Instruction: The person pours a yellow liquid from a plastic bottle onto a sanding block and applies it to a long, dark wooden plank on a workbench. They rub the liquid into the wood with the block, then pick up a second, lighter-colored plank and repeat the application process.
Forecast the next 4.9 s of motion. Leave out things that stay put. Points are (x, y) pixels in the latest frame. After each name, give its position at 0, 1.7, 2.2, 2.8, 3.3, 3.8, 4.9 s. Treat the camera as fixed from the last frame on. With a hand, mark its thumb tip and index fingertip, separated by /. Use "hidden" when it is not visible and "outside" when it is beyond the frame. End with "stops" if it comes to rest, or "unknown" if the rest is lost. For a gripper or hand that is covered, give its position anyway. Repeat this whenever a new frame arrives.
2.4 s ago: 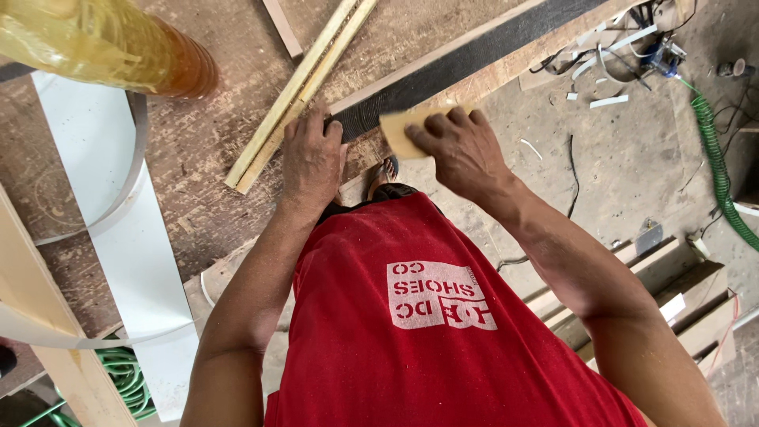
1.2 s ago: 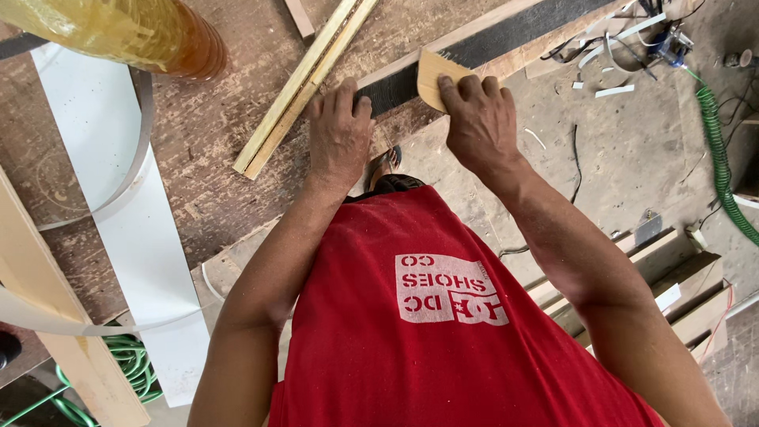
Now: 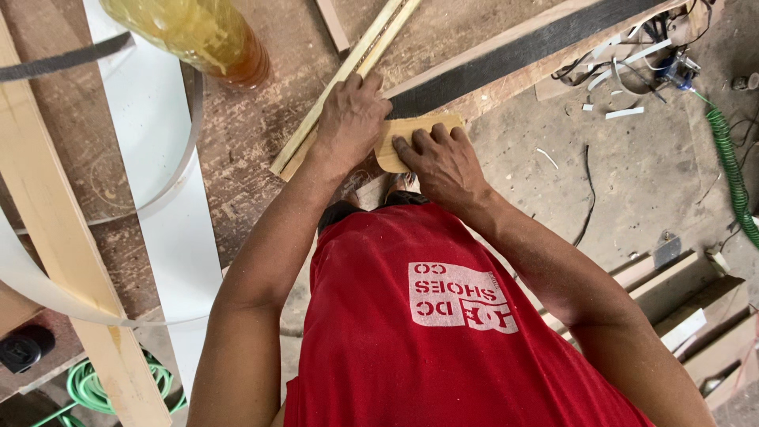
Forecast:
wooden notched glue spreader: (413, 138) hidden hidden (107, 299) (369, 176) (438, 157) outside
long dark laminate strip: (516, 56) (438, 68) outside outside outside outside hidden
long gray laminate strip: (26, 275) (26, 275) (26, 275) (26, 275) (26, 275) (26, 275) (502, 205)
left hand: (375, 112)/(377, 121) (367, 235)/(312, 180) outside outside outside (56, 354)/(31, 351) outside

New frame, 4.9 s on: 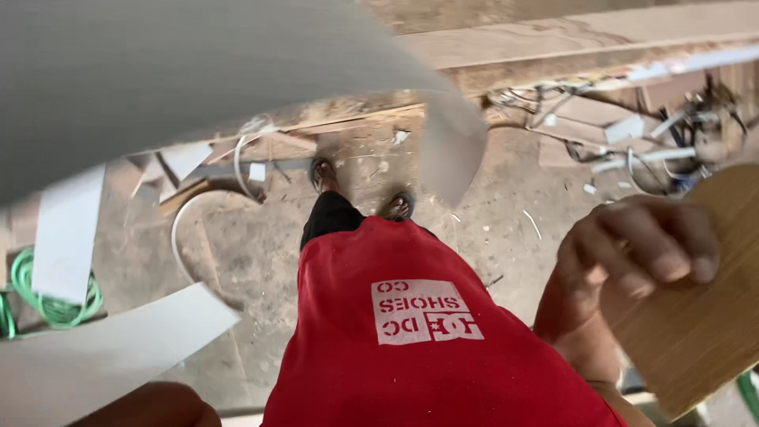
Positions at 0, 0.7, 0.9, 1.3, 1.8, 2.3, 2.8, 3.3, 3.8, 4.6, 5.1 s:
wooden notched glue spreader: (700, 297) outside outside outside (725, 41) (707, 30) (734, 24) (719, 5) (688, 25) outside (640, 11)
long gray laminate strip: (202, 77) (587, 59) (573, 42) (556, 21) (556, 16) outside outside outside stops
left hand: (102, 341)/(55, 305) (464, 100)/(486, 17) (473, 93)/(488, 25) (492, 81)/(505, 31) (484, 90)/(499, 38) (472, 79)/(479, 36) (485, 78)/(480, 21) outside outside outside outside
right hand: (700, 260)/(699, 275) outside outside outside outside/(758, 20) (734, 33)/(718, 31) (753, 34)/(743, 27) outside (683, 53)/(694, 29) (669, 26)/(648, 5) (654, 35)/(609, 30)

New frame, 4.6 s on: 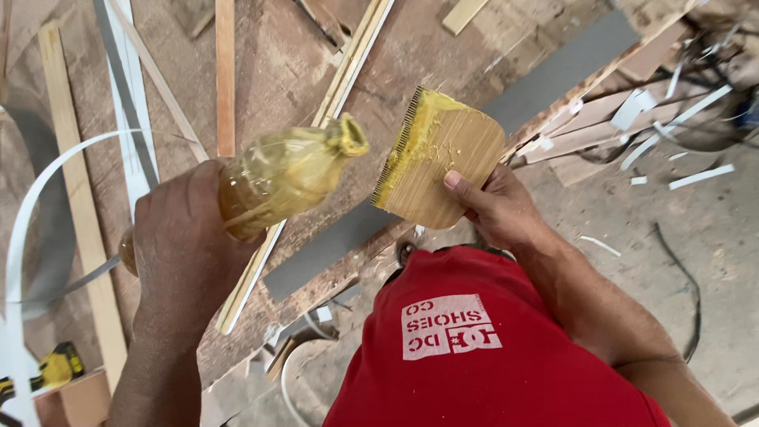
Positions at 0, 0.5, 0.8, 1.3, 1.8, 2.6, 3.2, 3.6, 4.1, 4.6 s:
wooden notched glue spreader: (439, 158) (430, 182) (421, 190) (412, 191) (409, 192) (447, 100) (448, 85) (635, 28) (704, 110) (722, 53)
plastic bottle of yellow glue: (255, 190) (233, 192) (236, 183) (234, 179) (229, 185) (269, 207) (292, 180) (317, 110) (324, 95) (341, 120)
left hand: (271, 223)/(220, 171) (235, 195)/(230, 162) (237, 179)/(250, 141) (229, 174)/(248, 136) (226, 181)/(240, 143) (281, 244)/(254, 176) (307, 217)/(274, 159) (347, 160)/(291, 118) (367, 114)/(292, 106) (418, 182)/(393, 166)
right hand: (452, 184)/(443, 163) (441, 201)/(424, 194) (432, 207)/(422, 213) (426, 210)/(424, 227) (423, 212)/(424, 229) (451, 136)/(448, 138) (452, 121)/(448, 123) (640, 77)/(621, 14) (711, 135)/(713, 108) (719, 71)/(744, 51)

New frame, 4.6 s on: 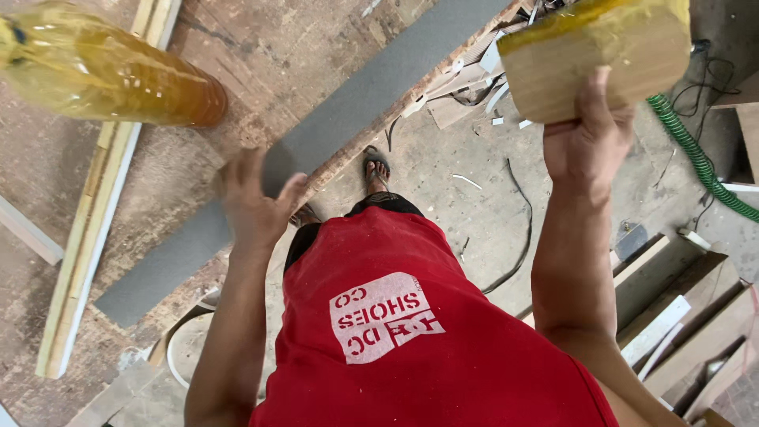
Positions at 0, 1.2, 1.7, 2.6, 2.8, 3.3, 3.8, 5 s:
wooden notched glue spreader: (595, 57) (455, 44) (504, 30) (483, 16) (490, 20) (442, 39) (439, 46) (423, 62)
long gray laminate strip: (326, 128) (361, 109) (361, 106) (364, 105) (365, 108) (358, 110) (351, 115) (348, 119)
left hand: (295, 174)/(259, 157) (360, 145)/(348, 124) (359, 144)/(348, 126) (359, 144)/(346, 126) (357, 145)/(347, 125) (360, 144)/(347, 125) (359, 140)/(345, 124) (356, 148)/(334, 135)
right hand: (592, 78)/(611, 56) (467, 69)/(447, 51) (516, 44)/(502, 32) (491, 38)/(481, 10) (502, 46)/(488, 21) (457, 51)/(440, 42) (457, 66)/(433, 48) (440, 85)/(420, 61)

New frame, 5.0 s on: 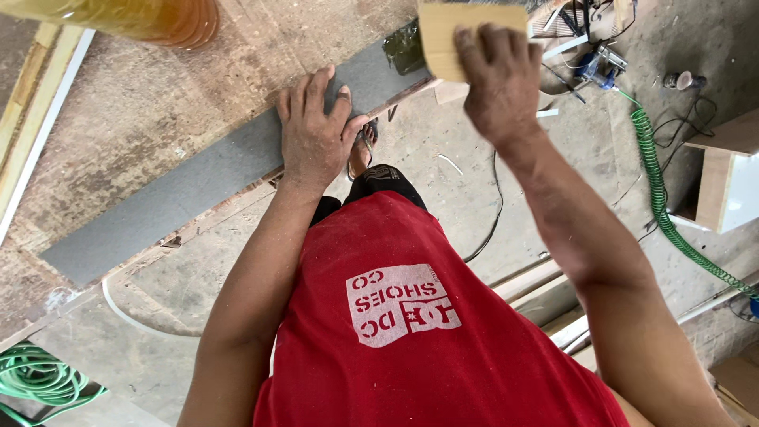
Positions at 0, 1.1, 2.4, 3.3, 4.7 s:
wooden notched glue spreader: (465, 38) (366, 86) (306, 183) (307, 152) (217, 178)
long gray laminate strip: (362, 81) (300, 122) (264, 140) (264, 127) (266, 127)
left hand: (368, 120)/(346, 99) (280, 176)/(264, 149) (208, 218)/(188, 188) (212, 220)/(188, 184) (168, 252)/(135, 223)
right hand: (475, 70)/(463, 37) (387, 108)/(355, 93) (336, 199)/(304, 187) (332, 176)/(294, 160) (237, 191)/(208, 187)

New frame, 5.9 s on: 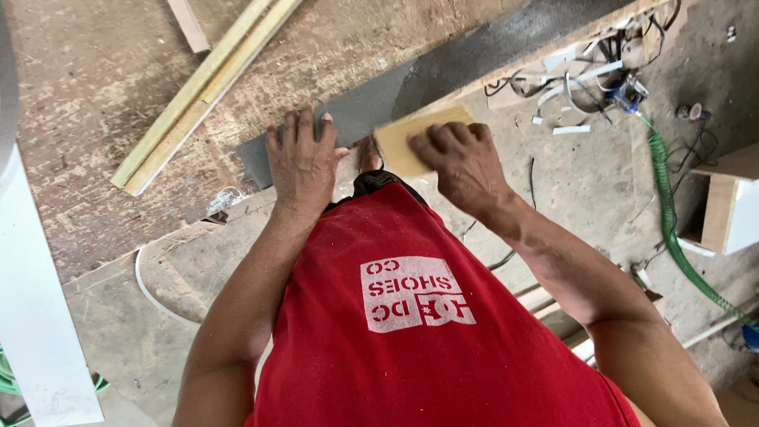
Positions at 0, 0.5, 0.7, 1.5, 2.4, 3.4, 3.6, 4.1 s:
wooden notched glue spreader: (421, 139) (399, 98) (396, 110) (377, 135) (336, 139) (344, 154) (341, 173) (303, 163)
long gray laminate strip: (457, 65) (469, 55) (469, 58) (455, 68) (436, 76) (427, 83) (427, 85) (436, 84)
left hand: (345, 156)/(330, 125) (345, 157)/(328, 123) (346, 155)/(328, 123) (319, 172)/(299, 147) (292, 186)/(281, 161) (298, 185)/(279, 173) (299, 184)/(279, 173) (282, 180)/(268, 178)
right hand: (444, 159)/(416, 147) (410, 118)/(388, 107) (407, 133)/(385, 120) (395, 165)/(375, 142) (353, 147)/(327, 143) (366, 173)/(338, 151) (360, 194)/(332, 174) (334, 173)/(301, 170)

